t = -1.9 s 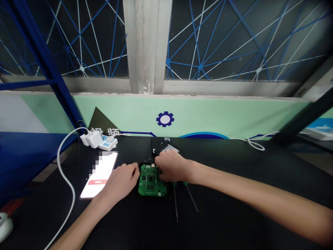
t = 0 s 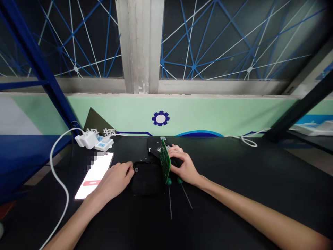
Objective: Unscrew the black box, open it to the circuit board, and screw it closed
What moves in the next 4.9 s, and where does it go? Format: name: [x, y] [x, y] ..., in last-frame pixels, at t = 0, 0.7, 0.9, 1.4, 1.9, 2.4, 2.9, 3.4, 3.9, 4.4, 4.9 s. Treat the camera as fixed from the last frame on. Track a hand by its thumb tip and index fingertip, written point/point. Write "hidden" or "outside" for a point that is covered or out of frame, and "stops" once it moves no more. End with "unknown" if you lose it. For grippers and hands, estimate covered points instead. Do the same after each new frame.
green circuit board: [165, 162] [158, 169] [154, 171] [149, 175] [148, 176] [147, 178] stops
black box cover with white label: [160, 150] [160, 150] [160, 150] [160, 150] [160, 150] [160, 150] [160, 150] [163, 152] [163, 152] [160, 157] [149, 175]
black box shell: [147, 179] [146, 179] [144, 180] [143, 190] [148, 193] stops
right hand: [163, 163]/[166, 163] [160, 168]/[161, 167] [160, 170]/[160, 169] [159, 171]/[158, 169] [158, 172]/[158, 171] [158, 173]/[158, 172] [158, 175]/[158, 173] [163, 162]/[167, 145] [164, 161]/[168, 145] [162, 170]/[166, 156] [160, 196]/[163, 175]

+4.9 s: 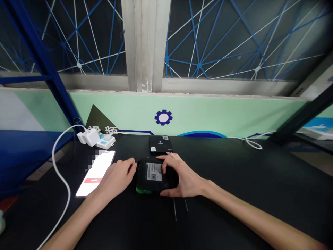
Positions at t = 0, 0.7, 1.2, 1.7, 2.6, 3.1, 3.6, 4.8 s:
green and black screwdriver: [174, 201] [174, 201] [174, 201] [174, 201] [174, 201] [172, 181] [173, 156] [164, 159]
left hand: [136, 162]/[132, 172] [138, 164]/[134, 173] [140, 162]/[137, 159] [140, 166]/[141, 161] [140, 166]/[141, 161] [140, 166]/[138, 160] [140, 167]/[137, 162] [142, 168]/[139, 164]
right hand: [163, 196]/[166, 174] [161, 202]/[166, 181] [160, 193]/[166, 181] [160, 194]/[168, 184] [166, 178]/[170, 170] [170, 186]/[164, 164] [172, 154]/[179, 153] [167, 159]/[168, 157]

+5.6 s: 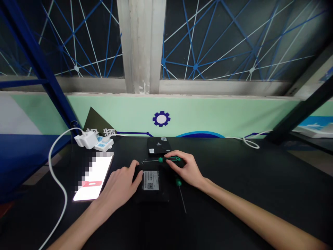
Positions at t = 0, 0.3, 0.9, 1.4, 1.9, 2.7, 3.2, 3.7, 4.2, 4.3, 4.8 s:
black box cover with white label: [151, 182] [151, 182] [151, 179] [151, 177] [152, 174] stops
green and black screwdriver: [161, 160] [165, 158] [166, 157] [168, 155] [172, 158] [169, 160] stops
left hand: [140, 170]/[138, 167] [140, 170]/[139, 166] [139, 168]/[137, 165] [139, 166]/[137, 163] [140, 164]/[137, 160] [138, 169]/[148, 166] [137, 171]/[148, 171] [137, 170]/[149, 168] [136, 169]/[148, 165] stops
right hand: [168, 160]/[165, 158] [172, 156]/[170, 157] [172, 154]/[171, 155] [174, 152]/[173, 153] [178, 152]/[177, 154] [174, 152]/[175, 156] [175, 153]/[175, 156] [174, 152]/[175, 155] stops

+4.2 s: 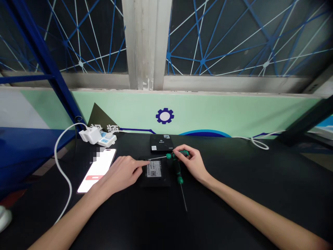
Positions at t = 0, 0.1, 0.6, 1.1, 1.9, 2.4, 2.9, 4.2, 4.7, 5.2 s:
green and black screwdriver: [169, 156] [169, 156] [169, 156] [170, 156] [170, 157] [169, 157] [168, 158] [171, 157] [175, 158] [181, 153]
left hand: [138, 165]/[150, 162] [138, 165]/[150, 161] [139, 164]/[150, 159] [138, 165]/[150, 160] [139, 162]/[147, 158] [138, 161]/[145, 160] [135, 162]/[145, 159] [136, 162]/[145, 161] [142, 160]/[144, 156] [144, 162]/[144, 154]
right hand: [174, 150]/[175, 154] [174, 150]/[174, 153] [174, 150]/[175, 154] [175, 149]/[175, 154] [175, 150]/[175, 154] [173, 151]/[174, 155] [172, 151]/[173, 155] [177, 150]/[177, 154] [177, 148]/[181, 155] [182, 143]/[187, 150]

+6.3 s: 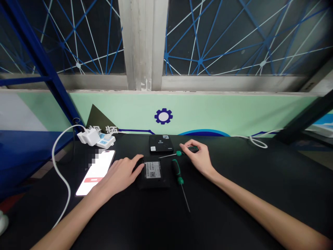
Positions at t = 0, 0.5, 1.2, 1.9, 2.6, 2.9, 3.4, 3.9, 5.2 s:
green and black screwdriver: [178, 153] [171, 162] [178, 162] [178, 165] [178, 161] [178, 160] [178, 158] [178, 153] [178, 150]
left hand: [143, 163]/[143, 156] [141, 162]/[142, 156] [145, 165]/[142, 156] [152, 172]/[139, 157] [157, 176]/[142, 154] [157, 176]/[141, 153] [157, 175]/[145, 154] [149, 180]/[149, 158] [146, 162]/[146, 159]
right hand: [181, 144]/[185, 151] [171, 154]/[176, 160] [176, 150]/[182, 157] [176, 153]/[183, 160] [178, 150]/[184, 157] [178, 149]/[184, 156] [179, 147]/[185, 155] [183, 147]/[184, 150] [183, 144]/[184, 138]

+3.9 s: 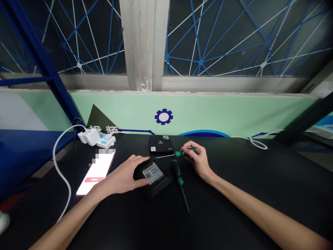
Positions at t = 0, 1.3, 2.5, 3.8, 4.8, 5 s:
green and black screwdriver: [178, 153] [178, 150] [167, 148] stops
left hand: [148, 180]/[149, 158] [146, 162]/[146, 159] [146, 163]/[145, 159] [146, 163]/[146, 160] [143, 162]/[146, 160] [143, 162]/[146, 160]
right hand: [183, 148]/[184, 150] [183, 145]/[184, 139] [162, 155]/[166, 157] [164, 154]/[162, 156] [163, 154]/[161, 156] [162, 155]/[164, 157]

